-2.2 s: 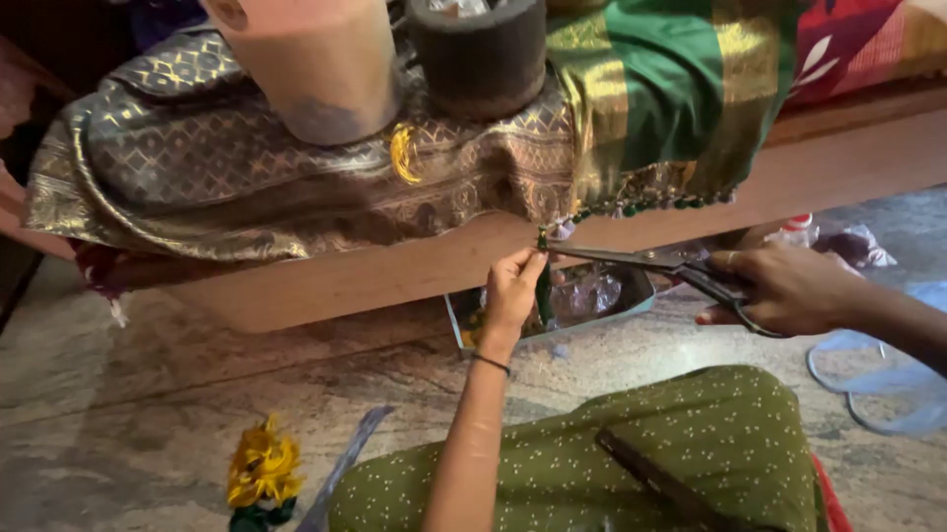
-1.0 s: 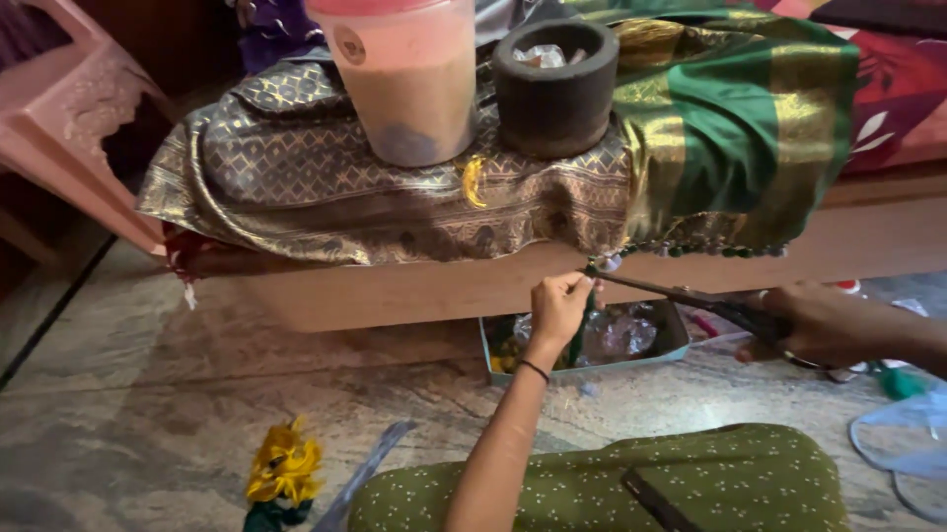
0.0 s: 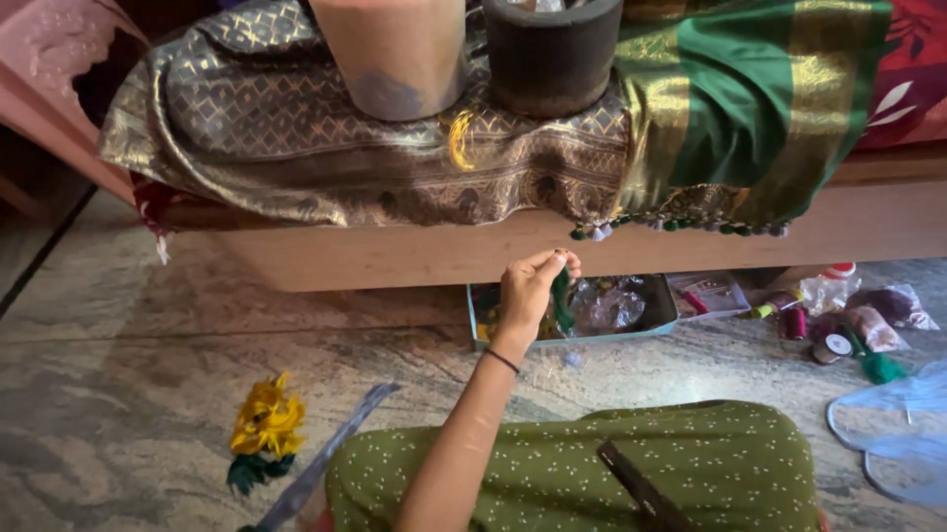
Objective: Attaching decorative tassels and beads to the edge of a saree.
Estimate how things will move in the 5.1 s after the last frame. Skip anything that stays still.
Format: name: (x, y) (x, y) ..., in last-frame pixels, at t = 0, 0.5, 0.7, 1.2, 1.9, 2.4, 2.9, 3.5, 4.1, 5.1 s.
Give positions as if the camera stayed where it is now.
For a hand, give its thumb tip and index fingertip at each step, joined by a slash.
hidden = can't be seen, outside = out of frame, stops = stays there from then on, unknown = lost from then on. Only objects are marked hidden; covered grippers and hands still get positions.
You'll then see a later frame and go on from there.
green thread bundle with needle: (562, 300) (562, 316) (605, 377) (703, 410) stops
green, grey and gold saree: (540, 155) (540, 155) (540, 155) (540, 155) (548, 140) (550, 140) (560, 139) (564, 140) (566, 139) (564, 153)
left hand: (561, 251)/(575, 258) (539, 257)/(552, 258) (517, 283)/(526, 285) (510, 267)/(505, 269) (583, 231)/(585, 227) (590, 226)/(595, 220) (580, 208)/(590, 208) (610, 220)/(611, 222) (606, 218)/(608, 220) (609, 239)/(611, 242)
right hand: outside/(648, 503) (580, 355)/(574, 362) (655, 399)/(661, 422) (752, 357)/(755, 349) (705, 210)/(695, 205) (639, 219)/(629, 217) (715, 234)/(702, 233) (835, 206)/(822, 202) (630, 226)/(633, 226) (743, 216)/(705, 226)

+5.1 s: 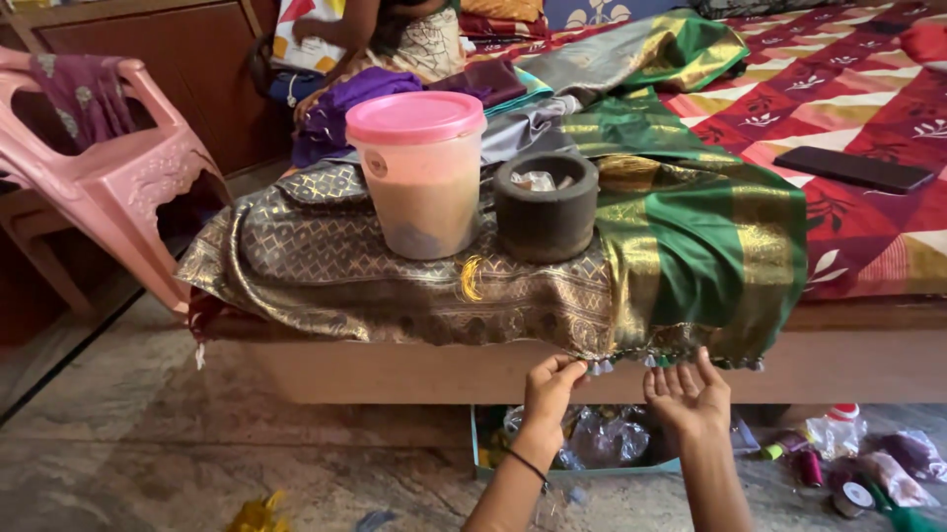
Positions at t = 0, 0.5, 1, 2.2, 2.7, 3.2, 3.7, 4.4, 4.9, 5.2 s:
green thread bundle with needle: outside outside outside outside outside outside outside outside outside (703, 527)
left hand: (582, 364)/(584, 367) (585, 357)/(581, 365) (560, 347)/(575, 341) (572, 432)/(575, 426) (576, 509)/(582, 504) (507, 523)/(510, 513) (473, 513)/(475, 499) (475, 516)/(479, 502) (475, 516)/(477, 504) (482, 511)/(484, 498)
right hand: (705, 349)/(676, 357) (779, 351)/(767, 342) (781, 344)/(770, 335) outside outside outside outside outside outside outside

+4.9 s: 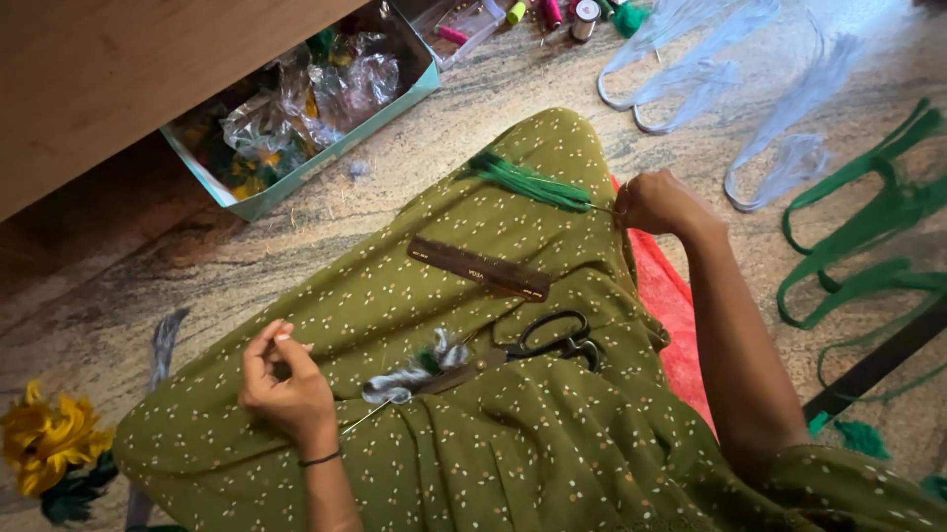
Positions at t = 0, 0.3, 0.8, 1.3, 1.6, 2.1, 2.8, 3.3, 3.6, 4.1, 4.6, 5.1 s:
green thread bundle with needle: (534, 182) (516, 180) (374, 227) (362, 228) (353, 213) (595, 31) (617, 227) (614, 223) (627, 228) (637, 228) (604, 226) (549, 238)
brown comb: (479, 269) (479, 269) (479, 269) (479, 269) (432, 316) (697, 170) (639, 187) (591, 264) (623, 205) (662, 185) (634, 208) (624, 183)
left hand: (281, 336)/(277, 321) (285, 325)/(279, 311) (392, 217)/(391, 181) (343, 220)/(340, 209) (328, 176)/(326, 169) (528, 50)/(537, 58) (529, 262)/(538, 262) (519, 261)/(528, 263) (533, 266)/(540, 267) (520, 261)/(526, 261) (502, 262)/(510, 263) (474, 261)/(485, 263)
right hand: (622, 224)/(618, 210) (617, 198)/(624, 199) (417, 212)/(429, 213) (423, 261)/(428, 239) (455, 335)/(448, 291) (661, 182)/(659, 184) (627, 212)/(626, 210) (601, 257)/(589, 230) (612, 222)/(615, 209) (640, 216)/(643, 215) (632, 223)/(635, 220) (625, 216)/(636, 209)

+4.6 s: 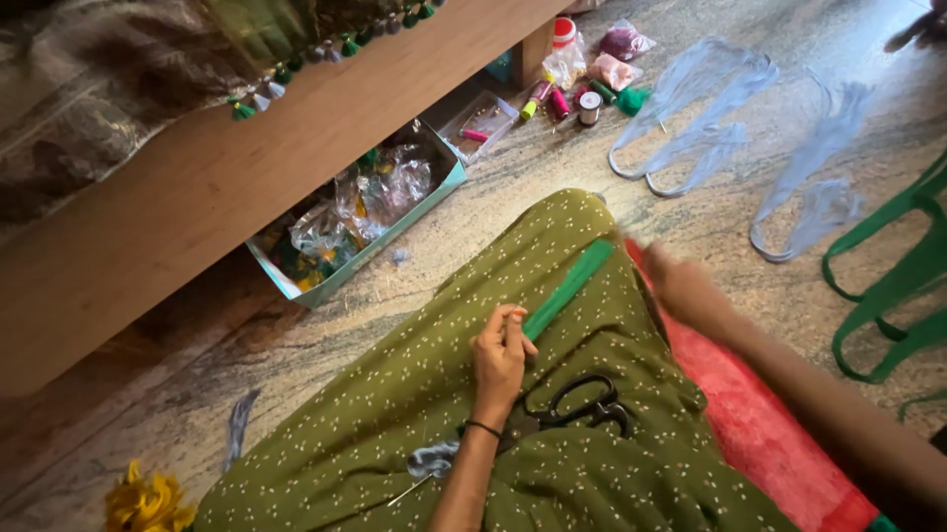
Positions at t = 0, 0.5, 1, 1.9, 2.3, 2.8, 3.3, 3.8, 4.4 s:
green thread bundle with needle: (568, 290) (551, 295) (540, 310) (389, 310) (350, 243) (323, 245) (354, 244) (355, 298) (335, 223)
brown comb: (636, 257) (625, 235) (629, 257) (521, 269) stops
green, grey and gold saree: (155, 62) (155, 62) (155, 62) (155, 62) (155, 62) (155, 62) (155, 62) (155, 62) (128, 91)
left hand: (518, 316)/(527, 316) (493, 317)/(504, 318) (476, 326)/(486, 317) (346, 243)/(364, 238) (335, 207)/(347, 214) (294, 202)/(311, 197) (275, 192)/(244, 174) (333, 225)/(338, 223) (222, 160)/(231, 156)
right hand: (642, 269)/(647, 266) (633, 263)/(644, 256) (628, 274)/(639, 264) (385, 241)/(379, 227) (350, 175)/(340, 172) (337, 142)/(313, 158) (327, 193)/(323, 193) (330, 260)/(338, 254) (309, 198)/(307, 192)

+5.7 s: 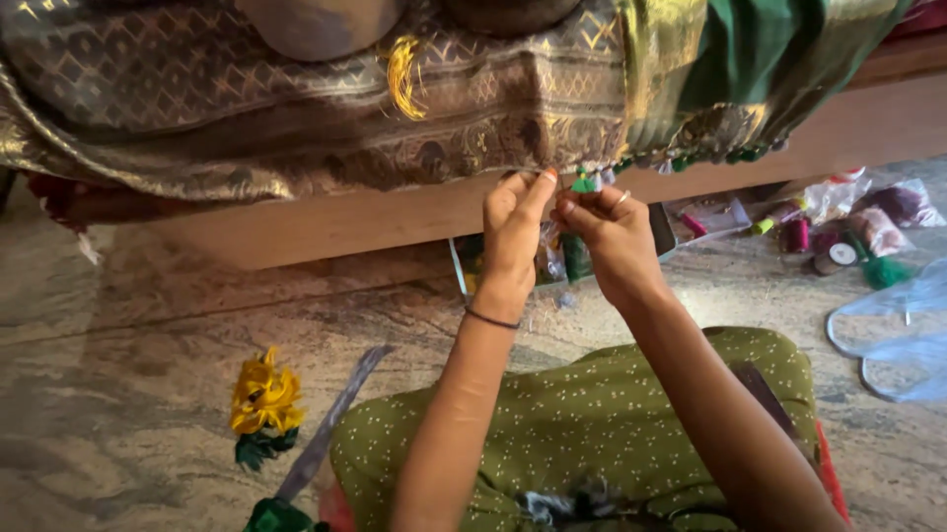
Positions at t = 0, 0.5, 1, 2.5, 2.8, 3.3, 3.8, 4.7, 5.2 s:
green thread bundle with needle: (574, 257) (576, 246) (571, 253) (596, 250) (573, 247) (593, 226) (596, 251) (573, 289) (580, 267)
green, grey and gold saree: (511, 89) (511, 74) (515, 81) (534, 73) (537, 74) (532, 84) (526, 88) (521, 87) (530, 86)
left hand: (548, 174)/(556, 189) (545, 168)/(547, 180) (550, 170)/(552, 181) (567, 165)/(556, 176) (570, 167)/(571, 180) (583, 182)/(584, 184) (593, 176)/(598, 169) (564, 229)/(556, 224) (560, 177)/(567, 179)
right hand: (566, 203)/(562, 197) (565, 198)/(561, 194) (562, 194)/(554, 187) (586, 194)/(584, 187) (586, 184)/(588, 175) (601, 159)/(603, 153) (608, 147)/(604, 141) (581, 218)/(574, 214) (582, 213)/(578, 207)

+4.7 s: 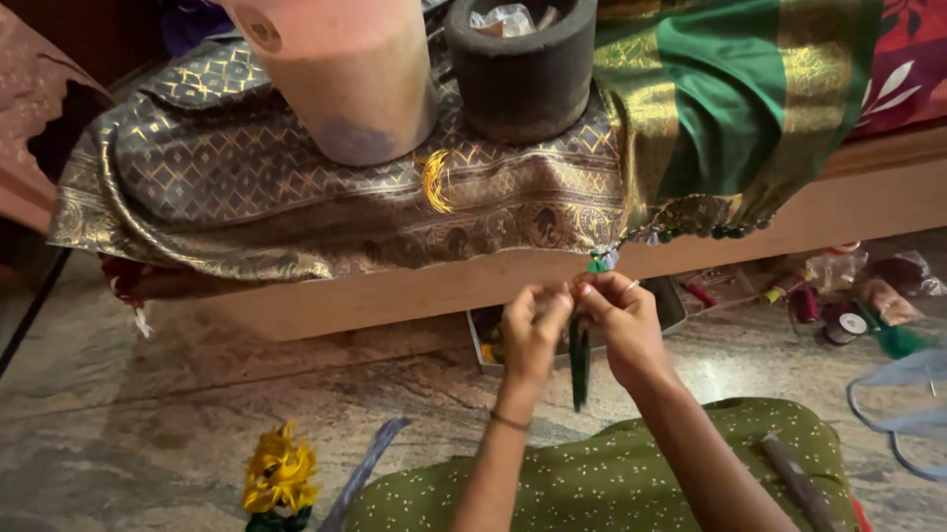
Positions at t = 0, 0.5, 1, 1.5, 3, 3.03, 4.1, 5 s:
green thread bundle with needle: (579, 355) (585, 334) (582, 319) (585, 316) (598, 315) (598, 315) (572, 318) (587, 320)
left hand: (568, 299)/(561, 294) (562, 253)/(568, 254) (563, 256)/(570, 257) (565, 255)/(568, 260) (574, 254)/(578, 259) (574, 254)/(578, 258) (571, 254)/(577, 263) (594, 251)/(601, 245)
right hand: (583, 289)/(577, 285) (584, 284)/(580, 279) (580, 278)/(575, 272) (579, 273)/(574, 266) (595, 285)/(593, 283) (594, 285)/(592, 283) (591, 271)/(598, 263) (605, 226)/(604, 221)

